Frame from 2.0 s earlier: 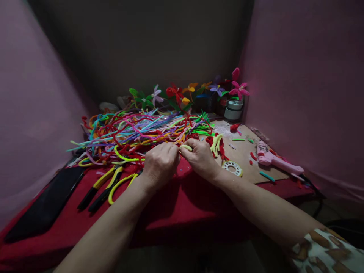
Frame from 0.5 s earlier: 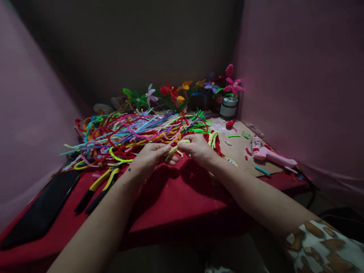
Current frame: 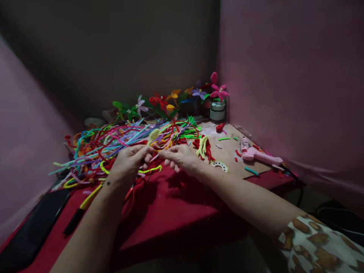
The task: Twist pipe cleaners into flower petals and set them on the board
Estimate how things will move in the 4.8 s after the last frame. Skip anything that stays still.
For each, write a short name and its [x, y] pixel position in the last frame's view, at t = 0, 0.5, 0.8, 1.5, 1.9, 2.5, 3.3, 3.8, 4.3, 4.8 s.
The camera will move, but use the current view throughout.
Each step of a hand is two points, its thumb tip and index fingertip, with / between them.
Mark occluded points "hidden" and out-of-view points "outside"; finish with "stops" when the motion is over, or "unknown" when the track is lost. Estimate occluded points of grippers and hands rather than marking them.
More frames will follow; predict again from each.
pale yellow pipe cleaner petal: [152, 138] [198, 133] [202, 141] [202, 142] [200, 140] [200, 139] [198, 144] stops
left hand: [155, 149]/[156, 153] [199, 141]/[199, 146] [202, 142]/[199, 148] [202, 145]/[197, 150] [200, 144]/[195, 148] [201, 146]/[194, 148] [131, 134]/[131, 134] [129, 146]/[132, 146] [136, 151]/[133, 137] [142, 161]/[146, 160]
right hand: [161, 157]/[164, 163] [157, 208]/[164, 208] [155, 210]/[166, 207] [159, 206]/[163, 206] [156, 207]/[163, 206] [155, 207]/[163, 207] [153, 208]/[161, 208] [141, 208]/[152, 208] [139, 206]/[156, 206] [140, 207]/[159, 204]

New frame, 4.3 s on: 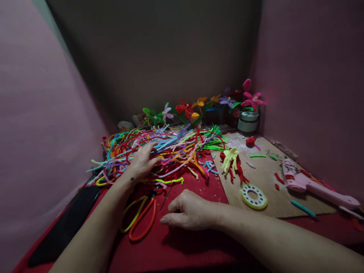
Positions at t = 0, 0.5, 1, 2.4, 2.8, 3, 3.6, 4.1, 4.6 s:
long pale yellow pipe cleaner: hidden hidden hidden [125, 137] [131, 132] [128, 130] [157, 167] [191, 159] [216, 164]
light teal pipe cleaner: hidden hidden hidden [144, 121] hidden hidden hidden [112, 157] [133, 184]
left hand: [161, 158]/[158, 143] [165, 169]/[169, 169] [166, 175]/[170, 177] [127, 133]/[128, 133] [132, 134]/[131, 134] [128, 129]/[129, 133] [170, 195]/[172, 186] [173, 157]/[175, 150] [190, 166]/[193, 165]
right hand: [162, 224]/[178, 227] [163, 225]/[182, 225] [164, 225]/[183, 223] [164, 224]/[183, 221] [164, 225]/[184, 222] [164, 225]/[185, 222] [166, 178]/[167, 182] [200, 162]/[201, 169] [240, 157]/[237, 158]

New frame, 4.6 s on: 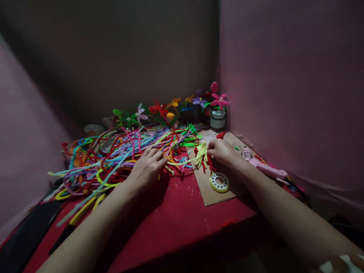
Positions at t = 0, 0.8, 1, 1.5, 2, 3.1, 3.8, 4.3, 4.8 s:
long pale yellow pipe cleaner: [191, 160] [171, 166] [164, 175] [151, 179] [161, 151] [185, 188] [179, 187] [152, 178] [156, 170]
left hand: [165, 165]/[168, 164] [150, 176]/[155, 171] [132, 187]/[141, 186] [106, 203]/[104, 212] [143, 180]/[148, 184] [162, 222]/[166, 229] [140, 209]/[139, 226] [100, 187]/[99, 202] [152, 168]/[155, 167]
right hand: [210, 151]/[208, 152] [186, 158]/[176, 164] [185, 175]/[185, 177] [197, 163]/[194, 165] [165, 160]/[160, 168] [211, 140]/[207, 140] [215, 145]/[220, 145] [202, 142]/[205, 147] [193, 143]/[193, 138]

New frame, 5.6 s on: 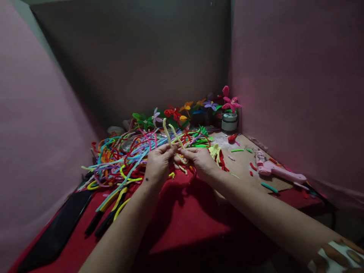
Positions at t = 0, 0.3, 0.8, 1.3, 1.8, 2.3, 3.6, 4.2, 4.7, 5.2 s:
long pale yellow pipe cleaner: [174, 143] [174, 145] [165, 146] [166, 146] [163, 146] [163, 145] [172, 145] [184, 142] [184, 142] [183, 146]
left hand: [180, 146]/[180, 148] [184, 152]/[184, 152] [174, 149]/[175, 147] [178, 151]/[175, 153] [176, 150]/[174, 152] [173, 149]/[172, 150] [180, 154]/[177, 159] [180, 153]/[180, 153] [191, 163]/[189, 172] [184, 156]/[183, 156]
right hand: [180, 150]/[180, 157] [178, 154]/[179, 163] [181, 159]/[178, 158] [177, 162]/[174, 165] [176, 164]/[177, 171] [179, 164]/[177, 163] [178, 164]/[179, 168] [183, 154]/[181, 156] [185, 155]/[186, 157] [184, 157]/[184, 161]

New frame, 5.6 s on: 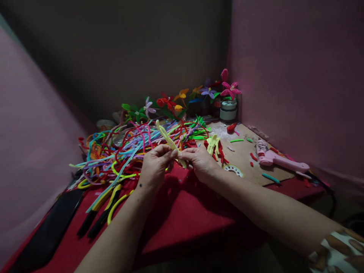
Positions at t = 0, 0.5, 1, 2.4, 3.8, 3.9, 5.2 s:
long pale yellow pipe cleaner: [171, 144] [177, 149] [170, 157] [174, 154] [178, 171] [179, 171] [177, 162]
left hand: [178, 151]/[174, 154] [174, 155]/[177, 157] [175, 168]/[174, 173] [175, 153]/[172, 159] [173, 162]/[171, 168] [174, 162]/[172, 167] [175, 159]/[174, 161]
right hand: [178, 155]/[182, 160] [179, 159]/[183, 162] [176, 167]/[179, 174] [175, 161]/[178, 165] [173, 168]/[178, 175] [173, 170]/[180, 176] [175, 164]/[184, 169]

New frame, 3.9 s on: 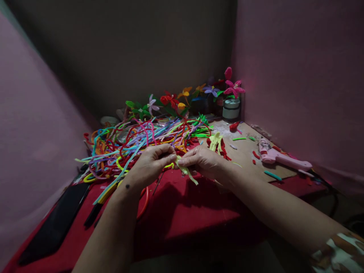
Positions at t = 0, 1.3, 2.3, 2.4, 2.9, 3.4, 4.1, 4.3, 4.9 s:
long pale yellow pipe cleaner: [183, 166] [181, 158] [183, 166] [184, 166] [187, 172] [191, 147] [195, 145] [194, 147] [189, 146]
left hand: [179, 157]/[176, 162] [180, 154]/[178, 157] [181, 149]/[179, 153] [181, 150]/[179, 153] [184, 154]/[182, 160] [193, 158]/[190, 165] [189, 158]/[190, 143] [190, 158]/[196, 156] [193, 167]/[200, 164]
right hand: [177, 164]/[184, 171] [180, 159]/[188, 164] [178, 160]/[182, 167] [178, 160]/[184, 167] [177, 165]/[184, 170] [188, 142]/[189, 148] [195, 138]/[196, 140] [191, 143]/[195, 143] [185, 149]/[189, 150]

